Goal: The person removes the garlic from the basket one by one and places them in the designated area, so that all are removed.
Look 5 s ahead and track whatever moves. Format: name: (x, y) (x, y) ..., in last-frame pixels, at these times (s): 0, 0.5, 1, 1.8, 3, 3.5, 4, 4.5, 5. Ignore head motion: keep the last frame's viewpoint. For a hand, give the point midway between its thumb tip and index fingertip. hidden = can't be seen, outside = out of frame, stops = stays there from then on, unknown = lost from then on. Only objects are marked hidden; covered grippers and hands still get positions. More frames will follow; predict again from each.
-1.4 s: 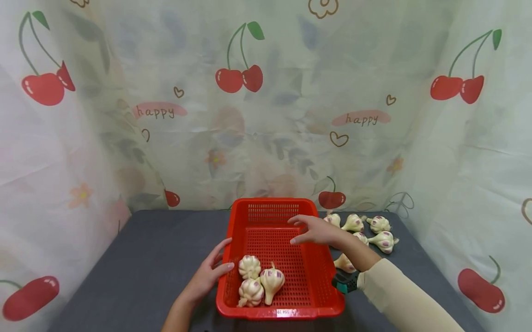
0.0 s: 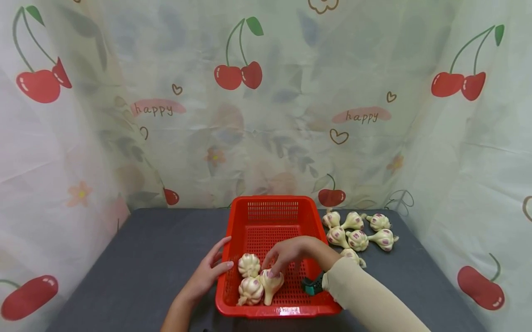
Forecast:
white garlic bulb with long stem: (272, 280) (273, 283) (274, 284) (279, 270) (300, 235) (321, 222) (344, 219) (364, 232) (379, 248)
right hand: (267, 269) (267, 274) (268, 278) (277, 260) (301, 225) (322, 214) (347, 213) (367, 225) (380, 241)

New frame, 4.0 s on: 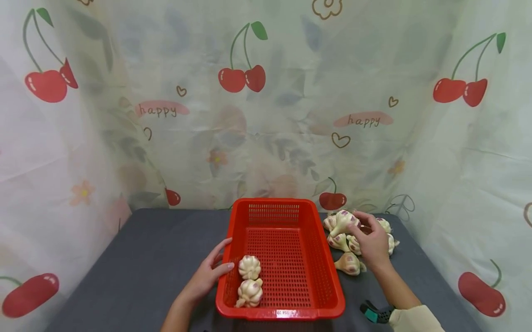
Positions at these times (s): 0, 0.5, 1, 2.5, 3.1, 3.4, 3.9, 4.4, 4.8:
white garlic bulb with long stem: (345, 221) (365, 234) (380, 251) (377, 260) stops
right hand: (348, 216) (368, 229) (380, 245) (380, 252) (379, 241) (369, 230) (347, 218) (326, 212) (306, 210)

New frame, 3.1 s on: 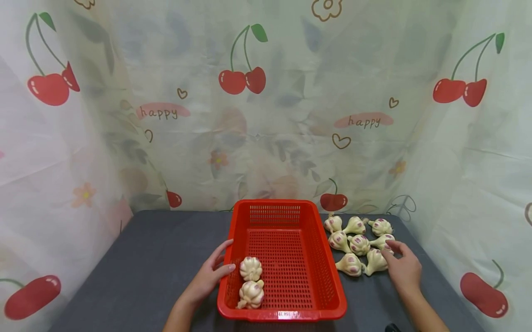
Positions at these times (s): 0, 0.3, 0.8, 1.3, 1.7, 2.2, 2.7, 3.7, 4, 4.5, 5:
white ridged garlic bulb: (251, 269) (251, 269) (251, 269) (251, 269) (251, 269) (251, 269) (251, 269) (251, 269) (250, 274) (250, 268) (257, 254)
right hand: (380, 242) (370, 230) (348, 219) (327, 212) (307, 211) (280, 216) (263, 230) (247, 265) (248, 269) (247, 263) (253, 250)

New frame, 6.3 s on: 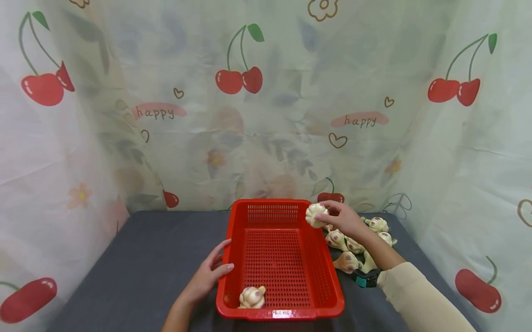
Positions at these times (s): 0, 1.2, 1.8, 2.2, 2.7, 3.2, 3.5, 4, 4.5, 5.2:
white ridged garlic bulb: (317, 216) (382, 230) (400, 243) (400, 256) (398, 259) stops
right hand: (314, 210) (380, 224) (397, 238) (400, 248) (399, 251) (404, 250) (404, 245) (385, 235) (358, 229) (322, 218)

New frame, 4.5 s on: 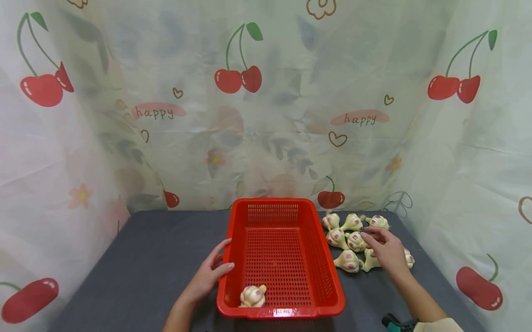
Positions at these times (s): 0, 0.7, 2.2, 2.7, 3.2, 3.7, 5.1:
white garlic bulb with purple streaks: (253, 296) (253, 296) (253, 296) (253, 296) (254, 296) (259, 285) (294, 234)
right hand: (359, 228) (322, 217) (250, 260) (245, 283) (252, 287) (258, 277) (291, 227)

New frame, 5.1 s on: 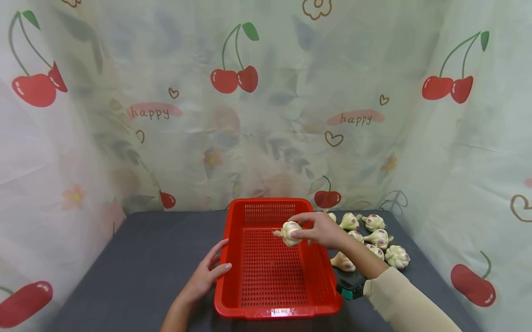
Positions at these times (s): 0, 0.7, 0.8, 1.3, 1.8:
white garlic bulb with purple streaks: (291, 233) (331, 230) (338, 232) (359, 247) (366, 272)
right hand: (288, 227) (330, 224) (336, 225) (357, 240) (363, 262)

